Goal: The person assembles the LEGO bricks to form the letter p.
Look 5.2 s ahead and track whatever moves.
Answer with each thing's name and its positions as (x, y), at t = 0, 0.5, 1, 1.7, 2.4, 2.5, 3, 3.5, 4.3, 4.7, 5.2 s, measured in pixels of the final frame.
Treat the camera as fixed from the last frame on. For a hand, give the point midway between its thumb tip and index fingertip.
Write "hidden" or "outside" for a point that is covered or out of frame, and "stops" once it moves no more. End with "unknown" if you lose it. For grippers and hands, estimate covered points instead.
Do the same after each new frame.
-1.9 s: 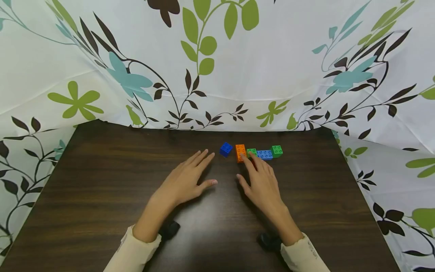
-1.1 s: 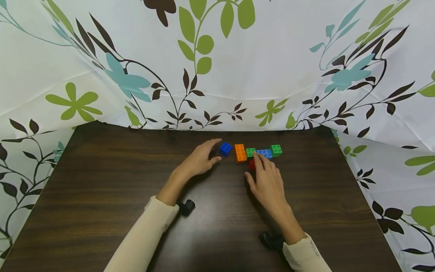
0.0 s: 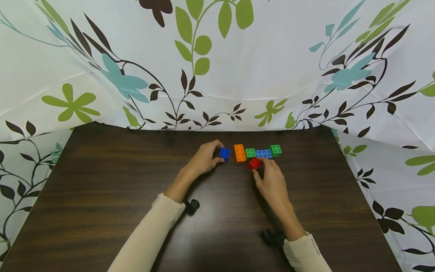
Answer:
dark blue square brick: (224, 153) (222, 156) (220, 159) (215, 164) (214, 165) (213, 165) (213, 166) (213, 166) (212, 168) stops
red square brick: (255, 163) (255, 163) (254, 163) (246, 161) (236, 161) (235, 161) (228, 159) (223, 160) (215, 160) stops
left hand: (222, 155) (220, 157) (216, 161) (211, 167) (211, 169) stops
right hand: (256, 167) (256, 166) (256, 166) (248, 164) (237, 162) (235, 162) (227, 161) (222, 160) (214, 160) stops

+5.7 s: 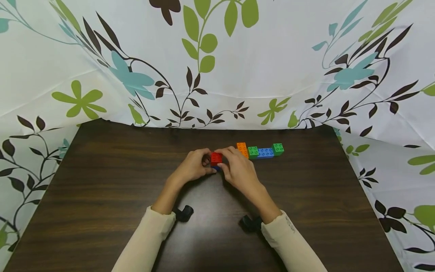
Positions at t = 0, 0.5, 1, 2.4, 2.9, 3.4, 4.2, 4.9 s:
light blue long brick: (265, 153) (265, 153) (265, 153) (263, 152) (264, 151) (265, 152) (265, 147) (258, 145)
right hand: (214, 160) (215, 160) (223, 157) (257, 151) (265, 152) (266, 153) (268, 148) (259, 146)

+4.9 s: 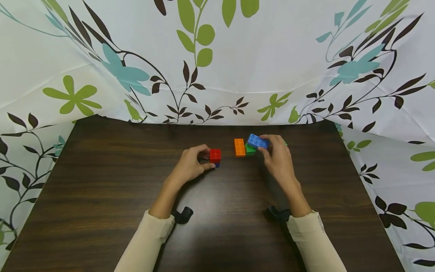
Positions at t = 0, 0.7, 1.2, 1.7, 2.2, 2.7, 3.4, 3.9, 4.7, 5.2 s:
light blue long brick: (258, 142) (245, 141) (236, 143) (230, 146) (225, 149) (222, 151) stops
right hand: (259, 143) (246, 143) (237, 145) (230, 148) (224, 151) (221, 151) (220, 151) (219, 151) stops

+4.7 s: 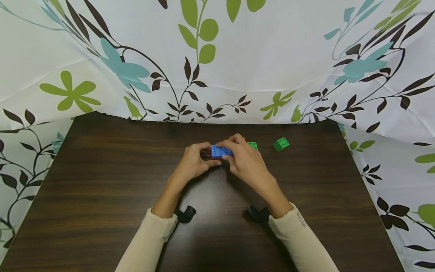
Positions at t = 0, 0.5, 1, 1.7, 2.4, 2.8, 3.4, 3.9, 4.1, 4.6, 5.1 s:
green square brick: (253, 146) (253, 146) (253, 146) (253, 146) (252, 148) (252, 147) (253, 146) (253, 145) (252, 143) (252, 142) (246, 140)
right hand: (218, 152) (218, 151) (229, 152) (245, 150) (251, 148) (251, 147) (253, 145) (253, 144) (253, 143) (253, 141) (248, 139)

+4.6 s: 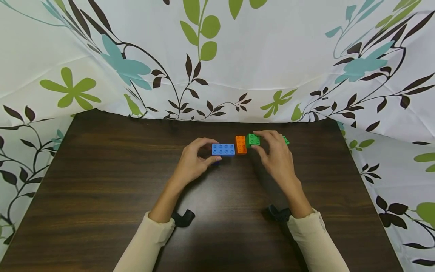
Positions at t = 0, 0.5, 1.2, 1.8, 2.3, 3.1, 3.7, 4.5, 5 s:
green square brick: (254, 140) (248, 138) (237, 140) (227, 140) (221, 140) (218, 144) stops
right hand: (254, 140) (248, 138) (238, 139) (226, 140) (219, 141) (215, 144) (215, 145) (215, 145) (225, 144)

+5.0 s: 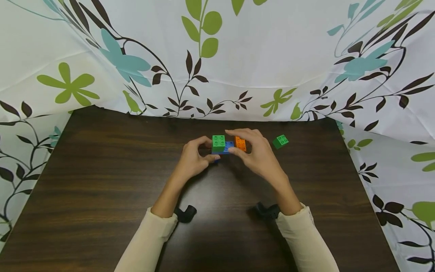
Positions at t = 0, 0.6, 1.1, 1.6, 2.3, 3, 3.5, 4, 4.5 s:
green square brick: (281, 141) (281, 141) (281, 141) (281, 141) (281, 140) (281, 140) (280, 138) (272, 137) (263, 138)
right hand: (225, 142) (246, 134) (264, 134) (274, 135) (279, 136) (283, 141) (282, 139) (275, 136) (264, 137)

